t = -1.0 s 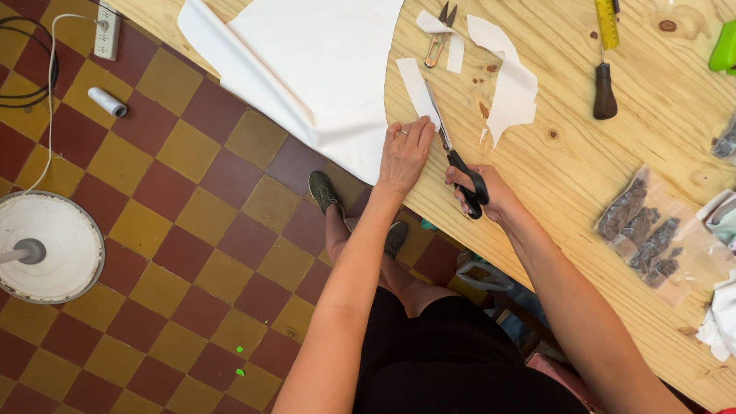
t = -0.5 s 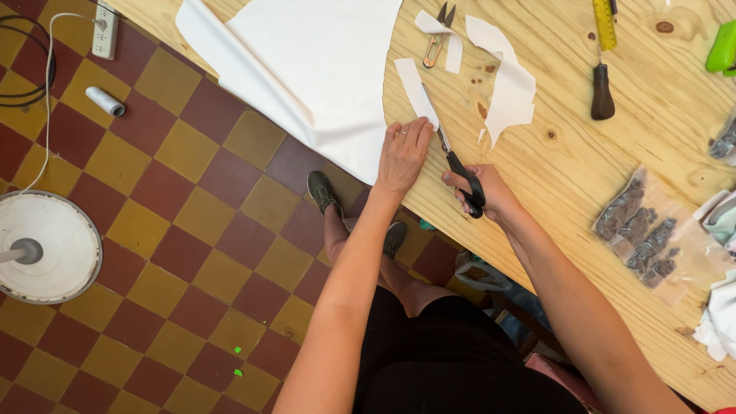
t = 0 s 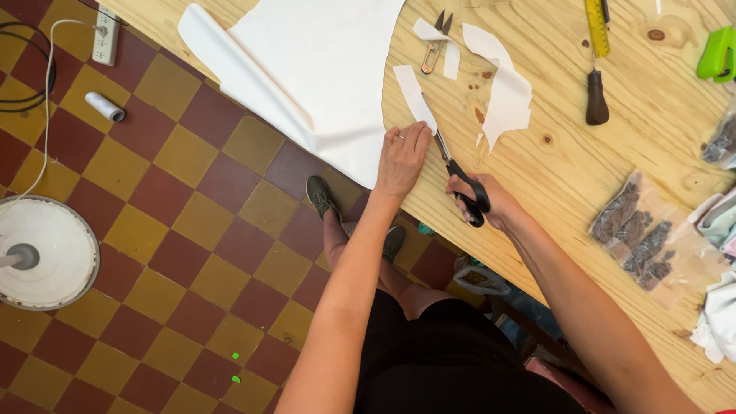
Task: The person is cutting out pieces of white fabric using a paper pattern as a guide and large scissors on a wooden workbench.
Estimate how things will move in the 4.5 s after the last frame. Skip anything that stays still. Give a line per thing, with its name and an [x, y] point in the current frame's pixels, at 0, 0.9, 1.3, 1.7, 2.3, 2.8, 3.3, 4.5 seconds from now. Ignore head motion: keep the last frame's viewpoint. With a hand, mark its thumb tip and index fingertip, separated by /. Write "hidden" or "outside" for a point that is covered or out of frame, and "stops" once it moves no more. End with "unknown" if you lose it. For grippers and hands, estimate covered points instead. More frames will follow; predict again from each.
large black-handled scissors: [452, 166] [450, 150] [450, 144] [449, 140] [448, 140] [445, 134] [472, 142] [577, 169]
left hand: [425, 135]/[427, 132] [425, 135]/[428, 130] [424, 136]/[428, 129] [426, 136]/[428, 130] [425, 136]/[427, 130] [425, 135]/[427, 129] [424, 144]/[428, 137] [402, 106]/[407, 98]
right hand: [445, 171]/[450, 193] [444, 155]/[451, 178] [444, 148]/[450, 170] [438, 153]/[450, 169] [435, 156]/[452, 170] [432, 149]/[452, 164] [457, 164]/[466, 167] [418, 124]/[439, 86]

